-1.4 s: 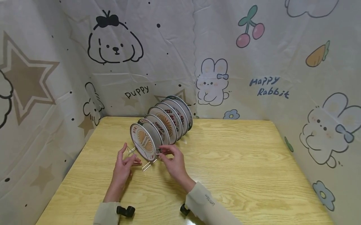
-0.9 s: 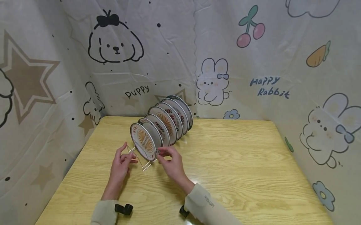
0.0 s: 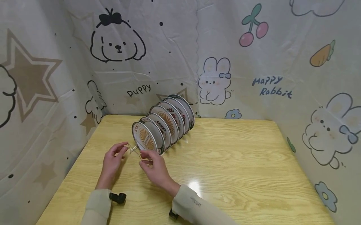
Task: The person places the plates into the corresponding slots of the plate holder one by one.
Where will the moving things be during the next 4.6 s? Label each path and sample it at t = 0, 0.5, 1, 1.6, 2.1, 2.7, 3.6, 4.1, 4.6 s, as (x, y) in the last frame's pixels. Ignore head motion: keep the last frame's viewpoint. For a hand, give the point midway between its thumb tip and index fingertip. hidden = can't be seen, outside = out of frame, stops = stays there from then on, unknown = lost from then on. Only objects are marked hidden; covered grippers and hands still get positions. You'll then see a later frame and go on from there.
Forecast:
wire plate rack filled with patterned plates: (164, 127) (164, 127) (163, 127) (165, 127) (167, 129) (175, 129) (189, 129) (193, 127) (193, 126)
left hand: (129, 144) (130, 143) (130, 143) (132, 145) (137, 151) (152, 159) (181, 162) (184, 159) (183, 156)
right hand: (141, 156) (139, 155) (140, 154) (142, 156) (150, 161) (168, 165) (200, 162) (202, 159) (201, 157)

